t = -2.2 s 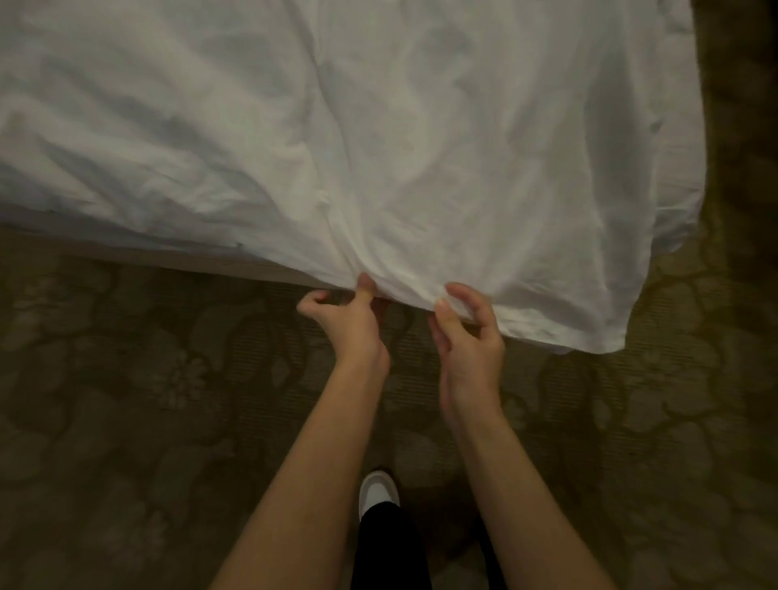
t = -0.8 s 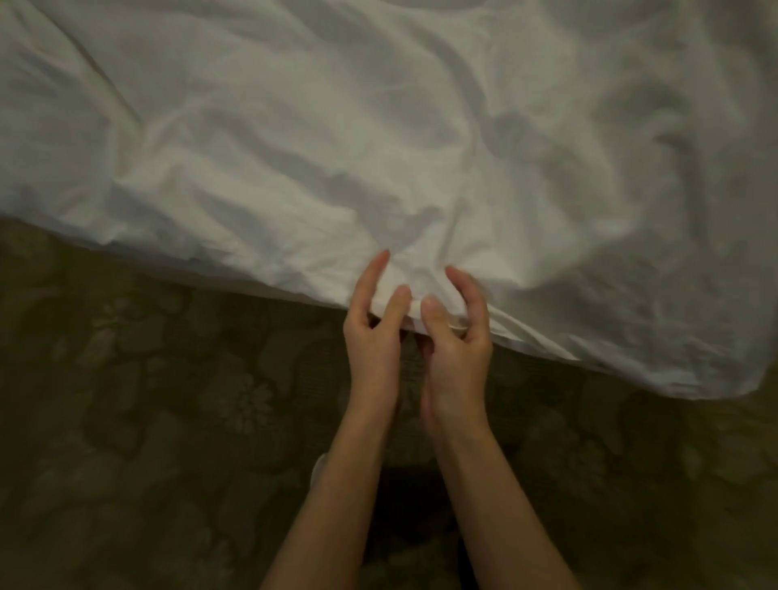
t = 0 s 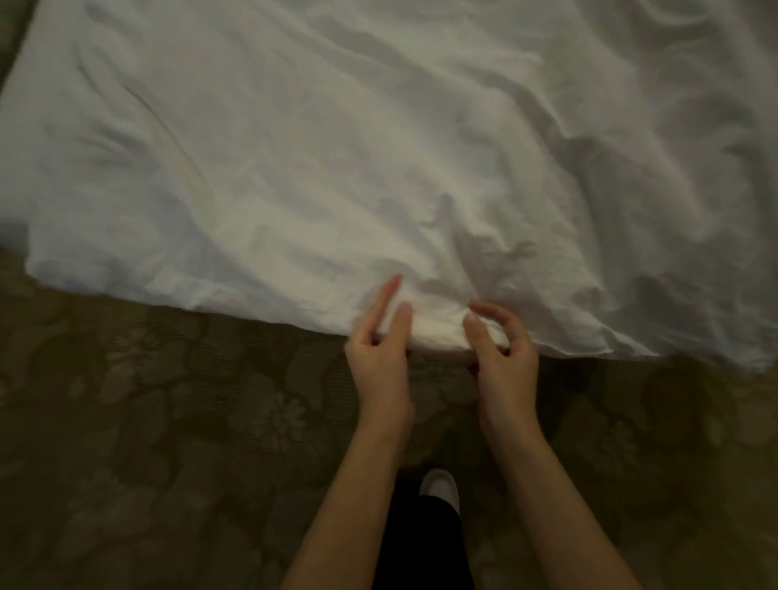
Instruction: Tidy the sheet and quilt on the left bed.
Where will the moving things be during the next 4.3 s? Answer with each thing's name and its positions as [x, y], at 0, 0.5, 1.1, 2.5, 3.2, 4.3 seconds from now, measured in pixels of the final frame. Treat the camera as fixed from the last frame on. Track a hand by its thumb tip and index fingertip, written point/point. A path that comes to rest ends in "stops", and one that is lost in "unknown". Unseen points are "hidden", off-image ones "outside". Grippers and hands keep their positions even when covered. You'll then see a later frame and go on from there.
white quilt: [407, 164] [365, 156] [279, 137] [115, 102] [84, 74] [215, 112]
left hand: [408, 306]/[400, 276] [322, 290]/[312, 261] [208, 250]/[179, 222] outside outside [36, 281]/[30, 261]
right hand: [464, 315]/[467, 304] [346, 300]/[352, 277] [248, 275]/[254, 261] [114, 257]/[135, 234] [97, 268]/[72, 256] [149, 320]/[144, 296]

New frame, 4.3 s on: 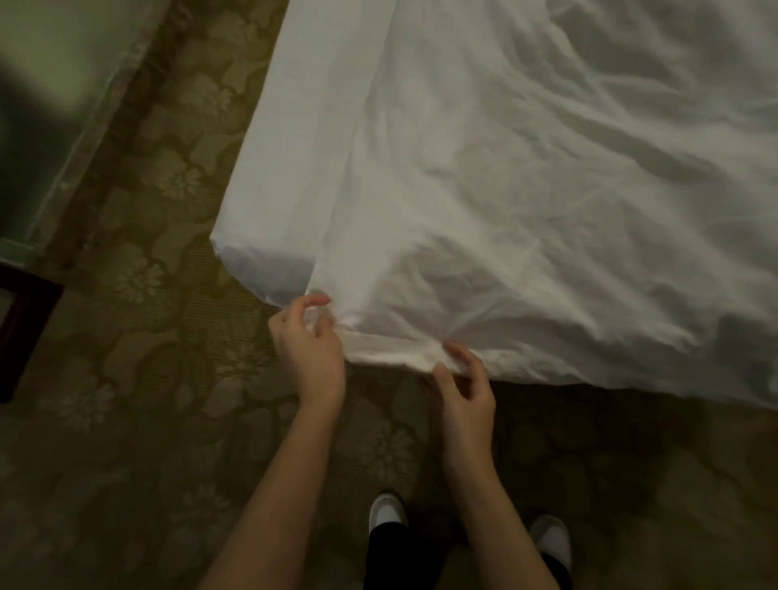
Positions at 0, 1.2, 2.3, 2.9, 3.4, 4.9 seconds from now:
white quilt: [565, 195] [523, 50] [523, 50] [523, 50] [523, 50] [481, 18]

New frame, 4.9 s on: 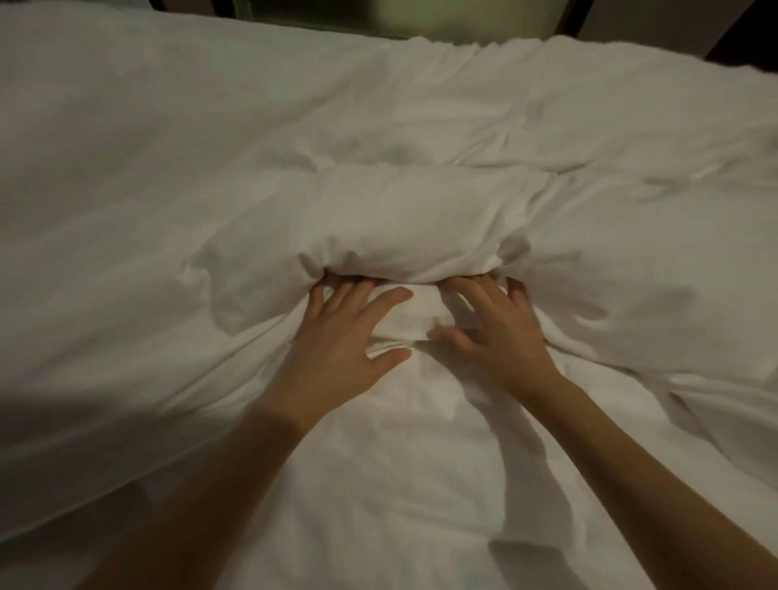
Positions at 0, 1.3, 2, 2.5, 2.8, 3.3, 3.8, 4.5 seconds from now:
white quilt: [389, 262] [440, 344] [370, 401] [410, 489] outside outside outside outside
left hand: [410, 345]/[404, 293] [430, 509]/[452, 481] outside outside outside outside outside outside
right hand: [433, 322]/[438, 280] [518, 513]/[520, 477] outside outside outside outside outside outside

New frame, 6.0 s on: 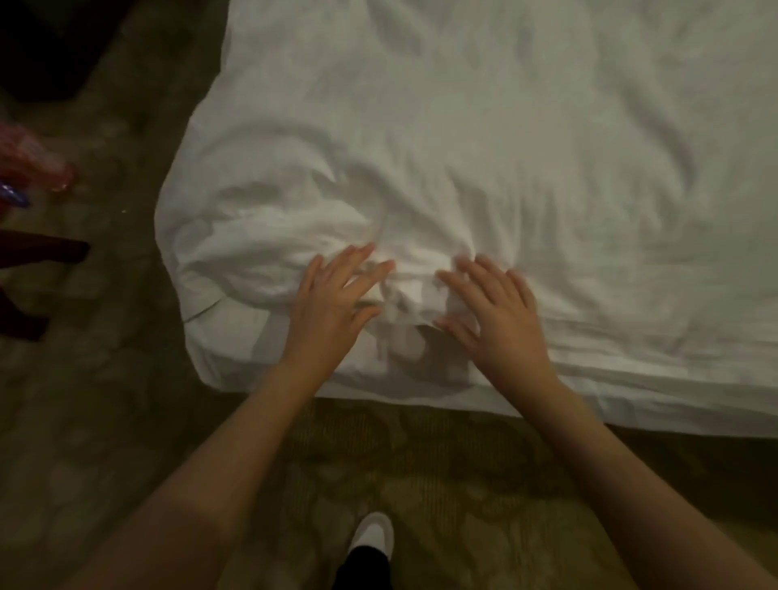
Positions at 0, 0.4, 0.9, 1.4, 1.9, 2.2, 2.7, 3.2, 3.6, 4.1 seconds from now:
white quilt: [486, 170] [439, 181] [644, 168] [644, 168] [644, 168] [644, 168] [644, 168] outside outside outside
left hand: [375, 307]/[387, 261] [366, 283]/[367, 287] [437, 320]/[435, 292] outside outside outside outside outside outside outside
right hand: [440, 312]/[445, 275] [445, 293]/[450, 302] [508, 339]/[506, 312] outside outside outside outside outside outside outside

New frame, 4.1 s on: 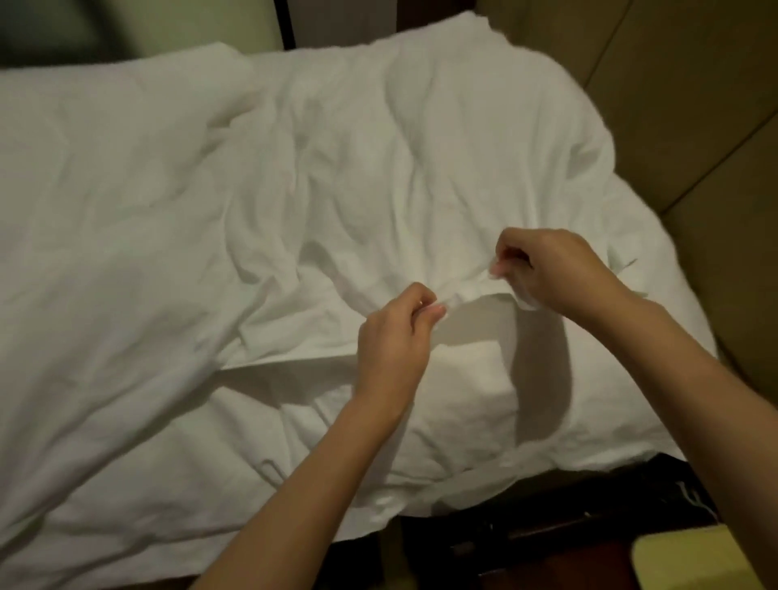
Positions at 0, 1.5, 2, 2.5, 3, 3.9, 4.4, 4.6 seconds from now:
white quilt: [274, 255] [247, 353] [255, 368] [249, 398] [219, 425] [225, 416] [208, 419] [198, 431]
left hand: [438, 302]/[431, 316] [311, 456]/[307, 460] [312, 467]/[308, 467] [310, 522]/[308, 519] [298, 576]/[298, 572] [243, 539]/[240, 505] [236, 510]/[239, 500] [232, 551]/[241, 550]
right hand: [488, 259]/[498, 261] [367, 402]/[388, 395] [387, 442]/[391, 438] [403, 485]/[408, 482] [397, 535]/[401, 538] [311, 521]/[303, 498] [301, 491]/[304, 485] [309, 519]/[305, 516]

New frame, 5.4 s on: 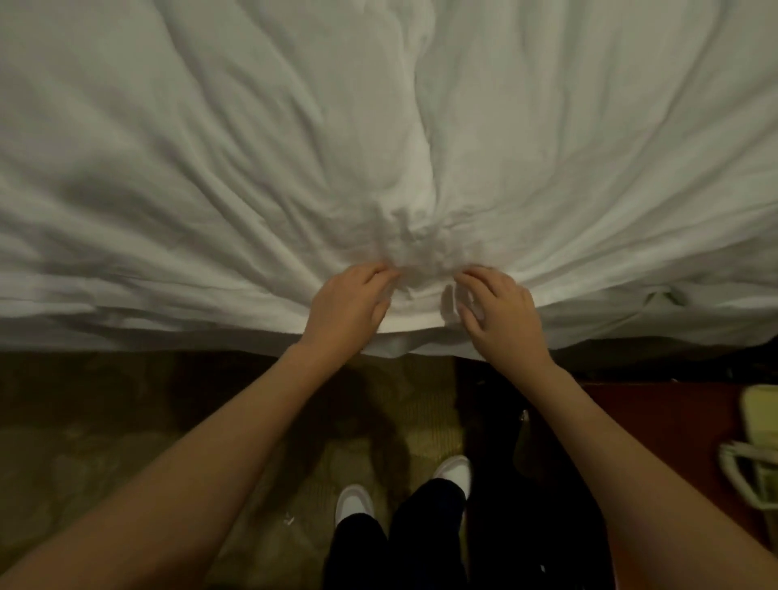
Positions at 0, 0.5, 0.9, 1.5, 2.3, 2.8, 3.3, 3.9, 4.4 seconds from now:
white quilt: [383, 158] outside outside outside outside outside outside outside [710, 19]
left hand: [385, 299]/[394, 274] [570, 44]/outside outside outside outside outside outside outside outside
right hand: [460, 306]/[457, 280] [646, 111]/[656, 61] outside outside outside outside outside outside outside

